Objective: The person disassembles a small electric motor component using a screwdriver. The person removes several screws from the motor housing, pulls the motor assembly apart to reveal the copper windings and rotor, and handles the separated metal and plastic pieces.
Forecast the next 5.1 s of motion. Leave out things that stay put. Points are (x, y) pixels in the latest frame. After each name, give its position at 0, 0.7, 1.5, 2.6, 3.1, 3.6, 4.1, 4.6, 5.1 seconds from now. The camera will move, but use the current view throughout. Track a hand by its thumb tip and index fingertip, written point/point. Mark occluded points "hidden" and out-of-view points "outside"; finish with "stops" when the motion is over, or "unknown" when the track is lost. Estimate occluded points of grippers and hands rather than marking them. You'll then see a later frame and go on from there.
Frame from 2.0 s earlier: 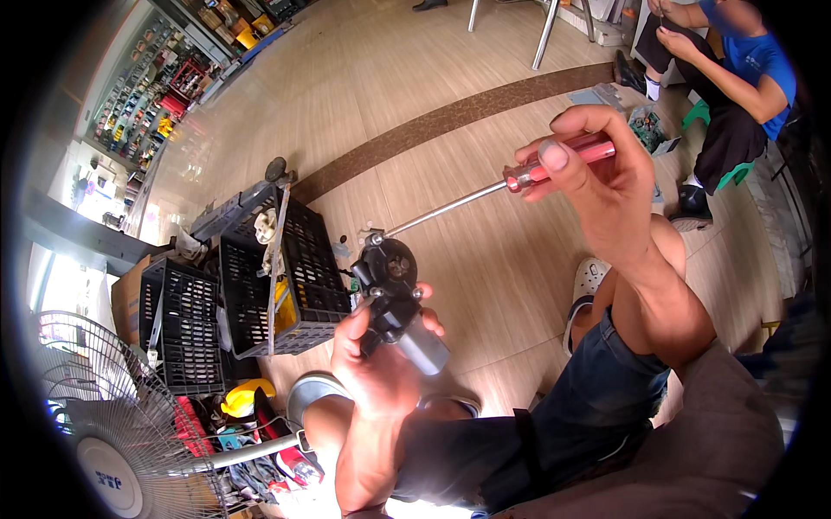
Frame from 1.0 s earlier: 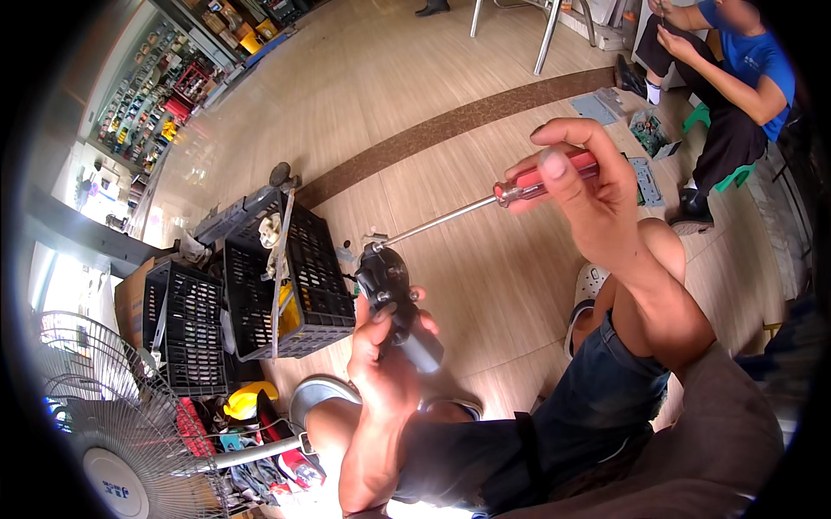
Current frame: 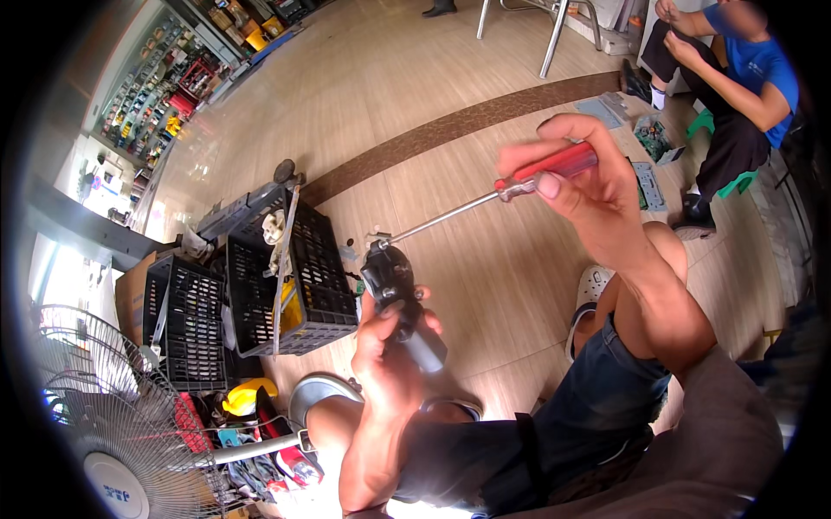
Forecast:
right hand: (554, 166)/(546, 125) (543, 166)/(542, 127) (546, 165)/(541, 123) (526, 178)/(522, 142) (535, 173)/(530, 131) (532, 168)/(529, 134) (542, 168)/(538, 126) (546, 169)/(542, 127) (554, 160)/(543, 132)

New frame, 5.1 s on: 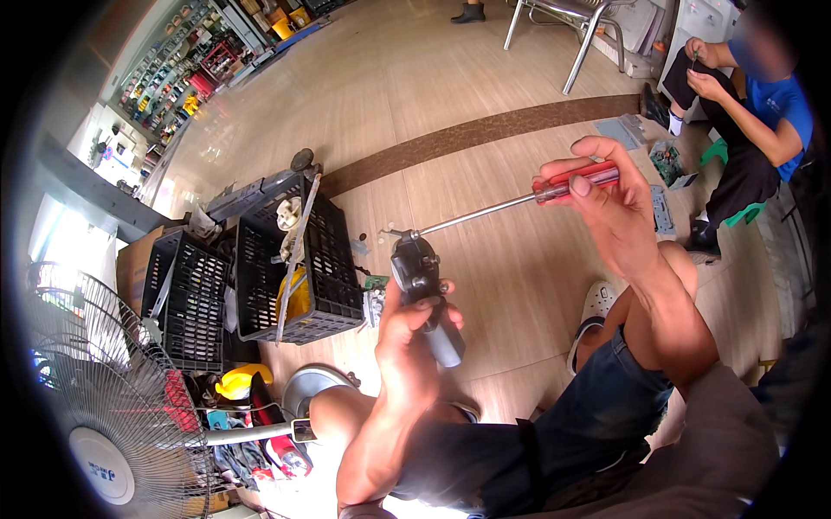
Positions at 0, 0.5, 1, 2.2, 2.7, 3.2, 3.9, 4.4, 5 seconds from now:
right hand: (587, 170)/(577, 144) (592, 163)/(575, 142) (577, 172)/(576, 147) (585, 167)/(576, 131) (577, 177)/(572, 143) (563, 188)/(569, 175) (572, 169)/(568, 197) (581, 186)/(573, 177) (584, 167)/(563, 168)

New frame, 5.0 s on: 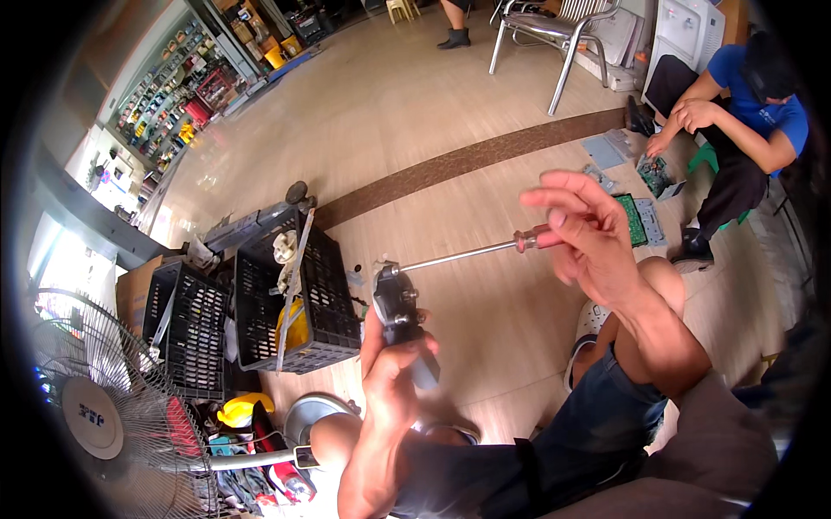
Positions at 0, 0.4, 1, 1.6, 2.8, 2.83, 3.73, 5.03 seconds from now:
small electric motor with black gear housing: (401, 323) (409, 321) (405, 321) (405, 323) (322, 341) (320, 341) (387, 338) (388, 346)
red-handled screwdriver: (514, 243) (524, 237) (522, 237) (524, 242) (320, 245) (314, 245) hidden hidden
left hand: (411, 349)/(402, 290) (413, 348)/(410, 291) (412, 350)/(407, 290) (410, 352)/(409, 292) (267, 338)/(321, 306) (263, 339)/(317, 305) (333, 337)/(386, 314) (334, 337)/(391, 316)
right hand: (560, 196)/(541, 198) (572, 190)/(548, 182) (575, 202)/(554, 187) (586, 210)/(571, 199) (338, 223)/(324, 169) (331, 220)/(318, 166) (404, 316)/(401, 302) (390, 332)/(398, 327)

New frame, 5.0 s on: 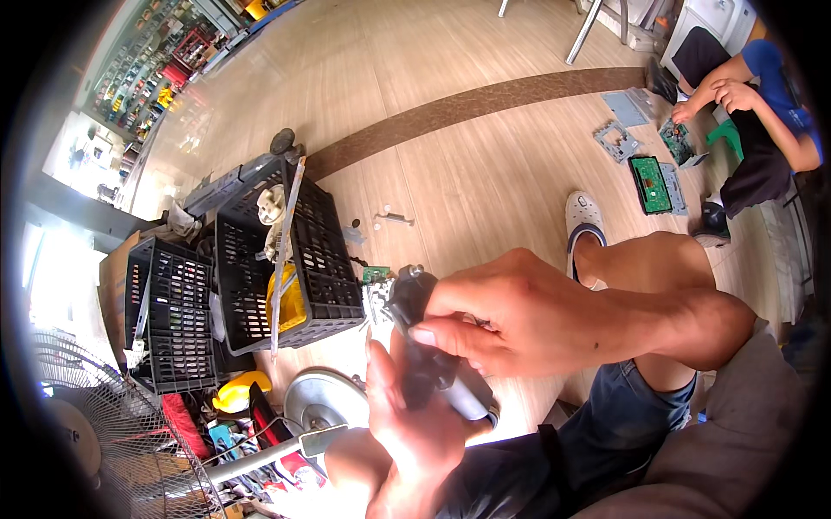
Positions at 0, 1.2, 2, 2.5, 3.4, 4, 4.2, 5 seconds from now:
small electric motor with black gear housing: (430, 353) (441, 355) (443, 351) (444, 349) (448, 348) (445, 349) (446, 349) (417, 337)
red-handled screwdriver: hidden (481, 299) (484, 298) (486, 294) (491, 295) (490, 295) (491, 294) (535, 208)
left hand: (355, 349)/(428, 306) (389, 336)/(446, 319) (399, 328)/(446, 304) (399, 330)/(446, 306) (401, 330)/(455, 312) (403, 331)/(453, 311) (404, 328)/(452, 315) (353, 329)/(409, 299)
right hand: (435, 336)/(444, 327) (445, 319)/(444, 320) (448, 317)/(446, 314) (449, 317)/(455, 315) (453, 320)/(458, 320) (448, 314)/(456, 321) (452, 321)/(457, 319) (497, 204)/(466, 172)

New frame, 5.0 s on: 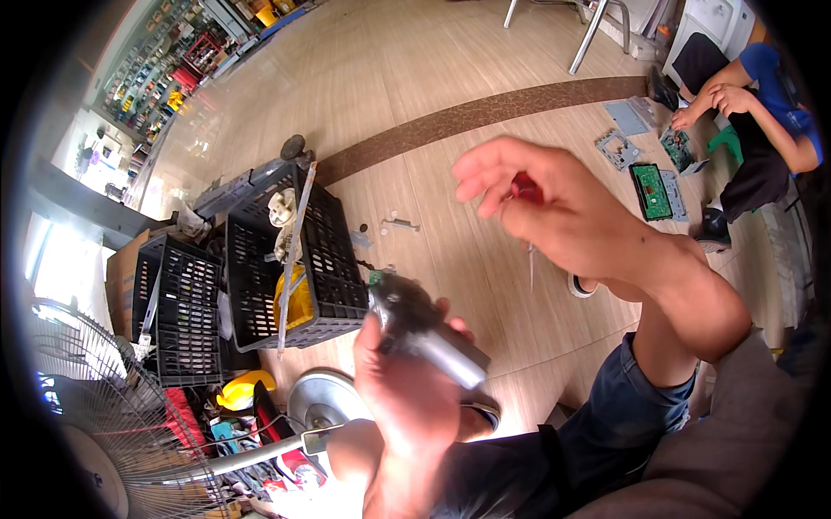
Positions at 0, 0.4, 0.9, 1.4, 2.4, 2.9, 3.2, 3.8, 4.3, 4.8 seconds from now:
small electric motor with black gear housing: (418, 327) (376, 322) (325, 329) (324, 330) (328, 328) (323, 331) stops
red-handled screwdriver: (526, 205) (501, 237) (444, 306) (402, 386) (403, 394) (401, 393) (402, 391) (401, 396) stops
left hand: (358, 317)/(411, 292) (305, 315)/(368, 284) (268, 330)/(313, 292) (263, 336)/(313, 293) (263, 331)/(312, 289) (259, 335)/(302, 291) stops
right hand: (491, 201)/(464, 174) (509, 237)/(532, 229) (510, 331)/(503, 280) (468, 422)/(456, 410) (460, 431)/(451, 428) (464, 435)/(457, 426) (463, 430)/(456, 421) (469, 427)/(461, 421) (459, 433)/(465, 428) (472, 433)/(463, 424)

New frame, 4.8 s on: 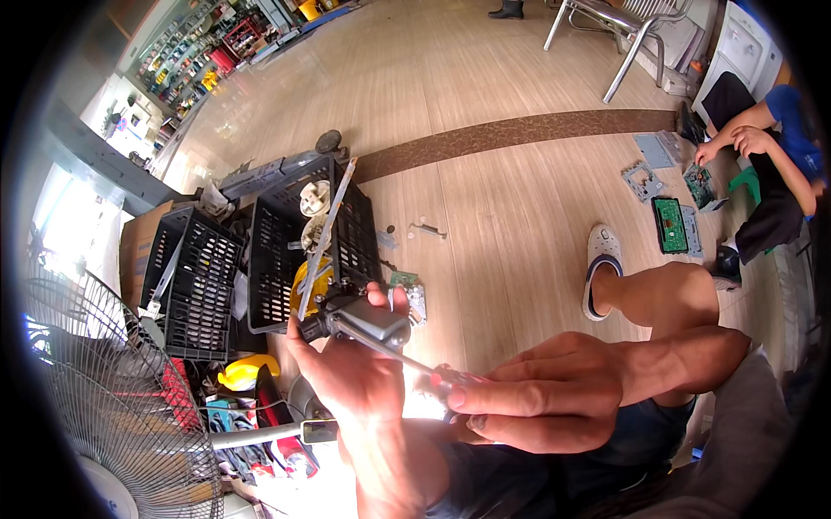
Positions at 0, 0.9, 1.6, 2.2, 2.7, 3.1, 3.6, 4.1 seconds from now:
red-handled screwdriver: (441, 379) (463, 360) (474, 370) (460, 356) (455, 354) (474, 352) (475, 354) (468, 348)
left hand: (292, 313)/(341, 277) (303, 316)/(349, 291) (300, 331)/(343, 294) (303, 338)/(335, 298) (299, 326)/(334, 290) (304, 327)/(340, 292) stops
right hand: (501, 417)/(494, 408) (469, 374)/(461, 371) (478, 387)/(471, 348) (480, 388)/(462, 343) (457, 364)/(457, 371) (467, 342)/(458, 347) (471, 349)/(462, 346) (474, 356)/(466, 329)

